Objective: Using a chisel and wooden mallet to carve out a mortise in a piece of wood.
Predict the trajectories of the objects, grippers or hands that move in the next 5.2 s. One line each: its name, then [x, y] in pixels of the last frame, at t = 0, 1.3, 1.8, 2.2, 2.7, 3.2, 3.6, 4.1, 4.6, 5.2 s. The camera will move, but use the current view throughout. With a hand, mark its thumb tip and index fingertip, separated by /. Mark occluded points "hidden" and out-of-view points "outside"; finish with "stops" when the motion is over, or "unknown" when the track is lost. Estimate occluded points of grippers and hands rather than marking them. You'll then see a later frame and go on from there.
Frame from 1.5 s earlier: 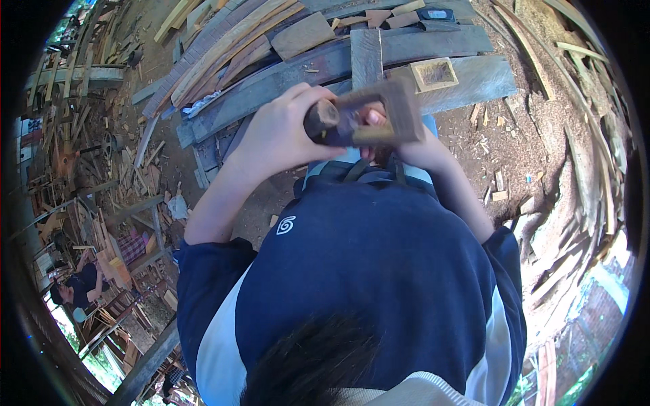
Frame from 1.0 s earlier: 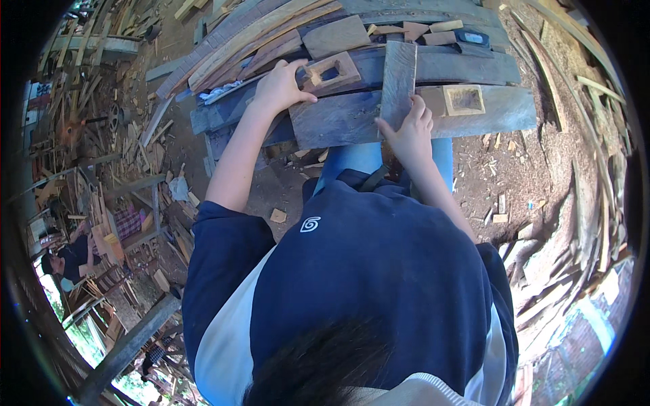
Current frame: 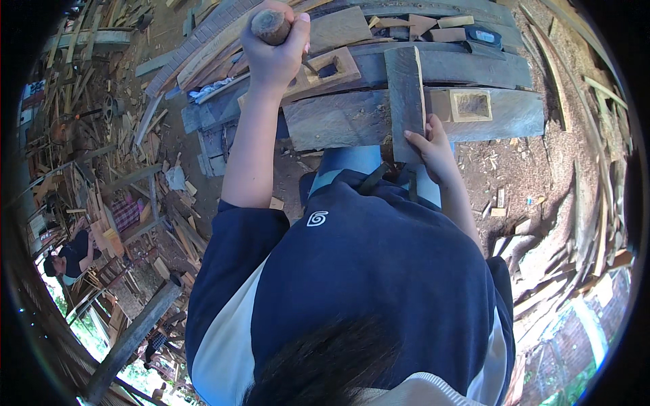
chisel with wooden handle: [286, 44] [320, 30] [296, 35] [252, 80] [249, 68] [310, 24] [330, 20] [346, 26] [321, 26] [248, 85]
flat wooden block mallet: [405, 101] outside outside [426, 16] [405, 85] [427, 85] [437, 68] [351, 7] outside [451, 65]
left hand: [302, 17]/[288, 21] [345, 20]/[335, 22] [319, 18]/[312, 20] [217, 69]/[218, 83] [232, 34]/[223, 47] [333, 12]/[325, 10] [353, 11]/[343, 5] [365, 27]/[358, 18] [349, 21]/[340, 17] [222, 69]/[221, 81]
right hand: [406, 131]/[414, 118] [360, 20]/outside [356, 27]/outside [448, 72]/[453, 42] [412, 124]/[419, 113] [433, 121]/[440, 109] [448, 108]/[455, 94] [408, 44]/[396, 2] outside [464, 104]/[460, 83]

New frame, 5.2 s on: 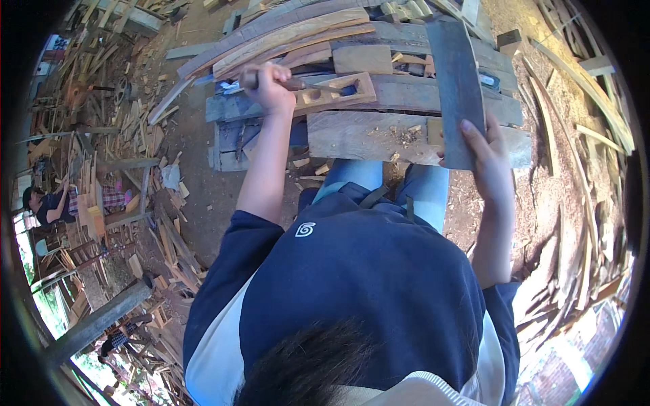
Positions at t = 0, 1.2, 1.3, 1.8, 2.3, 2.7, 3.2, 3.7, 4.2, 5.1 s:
wooden workpiece with mortise holes: [323, 96] [339, 83] [342, 86] [389, 94] [384, 138] [393, 169] [400, 161] [406, 168] [378, 162] [434, 188]
chisel with wooden handle: [286, 83] [338, 137] [339, 140] [352, 131] [337, 148] [350, 168] [367, 127] [392, 141] [357, 152] [400, 161]
flat wooden block mallet: [458, 91] [423, 115] stops
left hand: [268, 63]/[264, 74] [318, 115]/[340, 35] [322, 119]/[347, 37] [388, 163]/[378, 72] [393, 207]/[386, 115] [396, 217]/[396, 111] [410, 140]/[393, 84] [424, 148]/[431, 106] [365, 145]/[387, 87] [433, 202]/[467, 120]
right hand: [466, 122]/[463, 109] outside outside [570, 318]/[618, 209] [393, 162]/[387, 91] [409, 181]/[410, 100] [413, 141]/[381, 147] [426, 152]/[397, 153] [415, 171]/[413, 143] [437, 210]/[444, 188]

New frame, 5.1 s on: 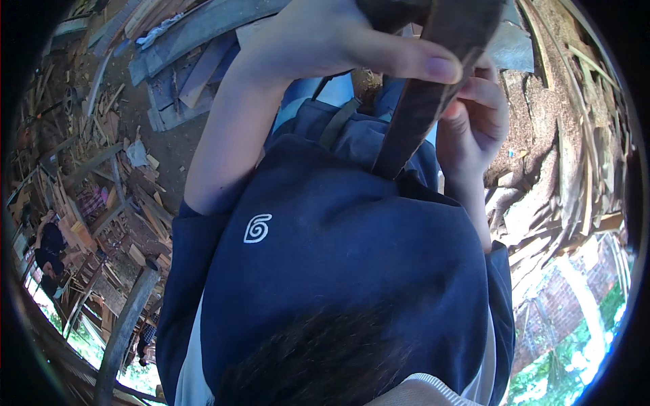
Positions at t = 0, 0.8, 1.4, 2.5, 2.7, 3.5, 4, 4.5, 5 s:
wooden workpiece with mortise holes: [429, 81] [261, 38] outside outside outside outside stops
chisel with wooden handle: [361, 36] [197, 17] outside outside outside outside outside outside outside
left hand: [440, 97]/outside outside [305, 13]/outside [281, 17]/outside [266, 6]/outside outside outside outside outside
right hand: [444, 114]/[448, 78] [515, 289]/[537, 312] unknown

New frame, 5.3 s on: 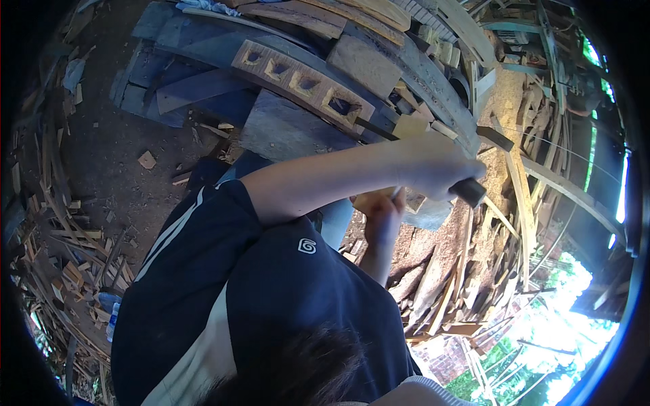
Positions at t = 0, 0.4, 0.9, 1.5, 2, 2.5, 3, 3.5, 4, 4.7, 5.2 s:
chisel with wooden handle: [416, 154] [413, 146] [416, 142] [412, 148] [413, 145] [404, 141] [420, 147] [421, 144] [420, 140] [421, 134] [419, 141]
flat wooden block mallet: [394, 167] [511, 219] [490, 215] [545, 297] [510, 280] [470, 205] [499, 257] [495, 258] [503, 260] [540, 283] [500, 215]
left hand: [449, 191]/[461, 182] [451, 185]/[460, 171] [451, 178]/[458, 163] [449, 184]/[456, 168] [444, 179]/[453, 163] [430, 176]/[438, 158] [454, 189]/[468, 169] [457, 187]/[457, 170] [460, 175]/[456, 161] [465, 166]/[457, 149] [460, 172]/[455, 159]
right hand: [375, 191]/[387, 172] [497, 252]/[494, 224] [472, 264]/[476, 235] [512, 296]/[519, 277] [475, 273]/[494, 256] [458, 252]/[465, 243] [485, 289]/[486, 270] [481, 289]/[485, 272] [490, 293]/[488, 276] [502, 266]/[504, 252] [504, 283]/[497, 255]

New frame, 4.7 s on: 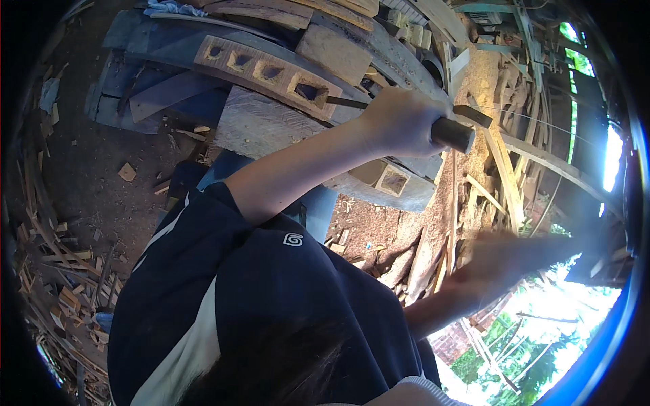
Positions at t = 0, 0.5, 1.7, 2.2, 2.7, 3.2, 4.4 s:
chisel with wooden handle: [396, 115] [395, 123] [388, 117] [385, 111] [385, 113] [377, 112] [383, 120]
flat wooden block mallet: [533, 254] [484, 189] [498, 180] [557, 261] [551, 283] [464, 167] [497, 225]
left hand: [444, 143]/[434, 127] [439, 150]/[433, 137] [433, 144]/[427, 129] [434, 136]/[426, 121] [430, 140]/[424, 125] [416, 136]/[409, 121] [427, 157]/[424, 139]
right hand: [492, 240]/[493, 226] [497, 256]/[486, 229] [489, 226]/[492, 213] [529, 247]/[525, 231] [528, 249]/[533, 235] [463, 219]/[476, 206] [478, 256]/[481, 245]

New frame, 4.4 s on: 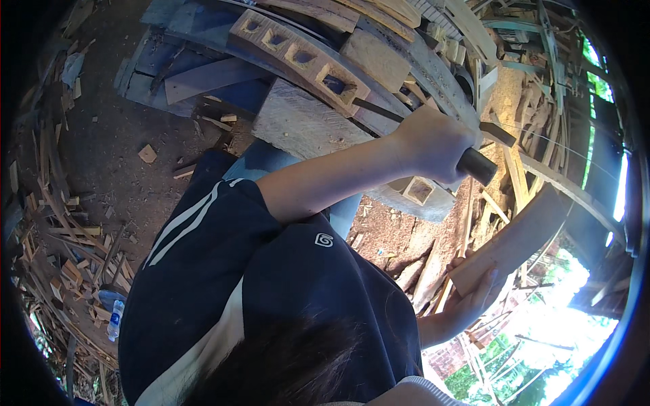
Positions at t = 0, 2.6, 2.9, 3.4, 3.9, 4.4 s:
chisel with wooden handle: [420, 131] [406, 134] [405, 130] [404, 127] [403, 123] [396, 120]
flat wooden block mallet: [513, 242] [543, 255] [520, 225] [531, 305] [472, 189] [471, 193]
left hand: [458, 170]/[457, 153] [441, 166]/[444, 151] [439, 164]/[439, 149] [441, 160]/[438, 145] [437, 157]/[433, 142] [425, 153]/[422, 140]
right hand: [494, 270]/[496, 259] [498, 258]/[507, 248] [492, 257]/[497, 245] [491, 260]/[502, 246] [448, 228]/[469, 218] [447, 228]/[463, 215]

